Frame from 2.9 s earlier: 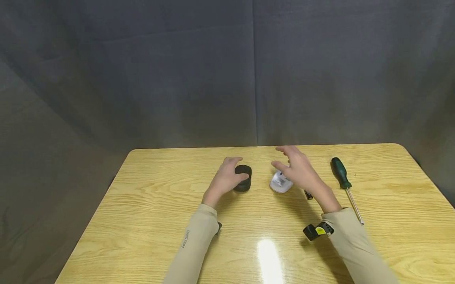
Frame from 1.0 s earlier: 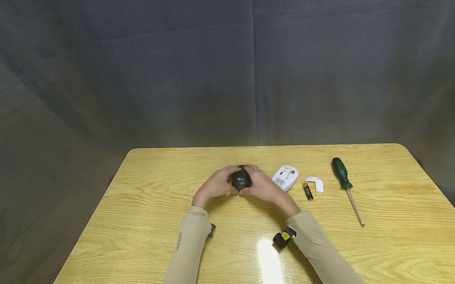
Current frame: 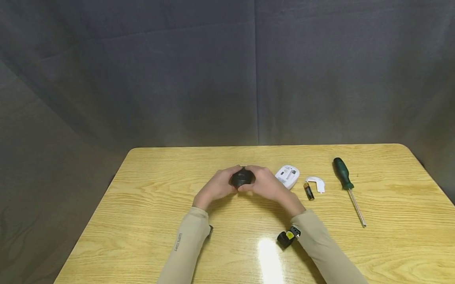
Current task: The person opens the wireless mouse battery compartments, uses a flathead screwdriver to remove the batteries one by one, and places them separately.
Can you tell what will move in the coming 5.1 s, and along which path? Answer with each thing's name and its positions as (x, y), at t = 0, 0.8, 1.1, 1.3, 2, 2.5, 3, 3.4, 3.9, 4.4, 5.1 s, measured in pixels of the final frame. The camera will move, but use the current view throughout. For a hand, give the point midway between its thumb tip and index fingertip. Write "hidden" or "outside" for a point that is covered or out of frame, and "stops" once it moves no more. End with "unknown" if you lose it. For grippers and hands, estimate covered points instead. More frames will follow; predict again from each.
black wireless mouse: (243, 177) (245, 169) (248, 170) (250, 170) (254, 171) (254, 172) (250, 172) (242, 167) (238, 163) stops
black battery cover: hidden (245, 157) (249, 158) (252, 157) (257, 158) (261, 155) (274, 152) (270, 158) (265, 168) (260, 172) (255, 181)
black and gold battery: hidden hidden hidden hidden hidden hidden (256, 169) (247, 164) stops
left hand: (241, 176) (243, 162) (245, 160) (248, 159) (251, 159) (252, 160) (249, 160) (242, 154) stops
right hand: (240, 178) (249, 161) (251, 160) (252, 159) (255, 159) (260, 155) (272, 150) (268, 155) (265, 162) (260, 168) (259, 180)

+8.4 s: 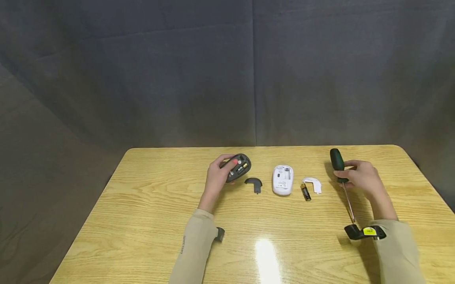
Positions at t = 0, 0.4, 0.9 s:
green-handled screwdriver: (343, 180) (344, 163) (338, 143)
right hand: (333, 167) (337, 153) (342, 137)

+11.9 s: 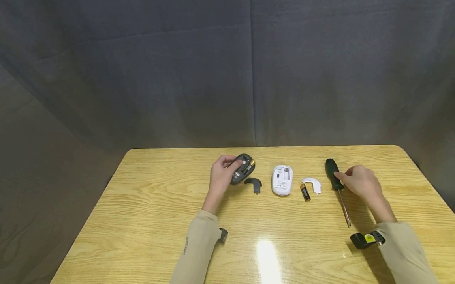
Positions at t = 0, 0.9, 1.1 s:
right hand: (334, 176) (301, 147) (287, 145)

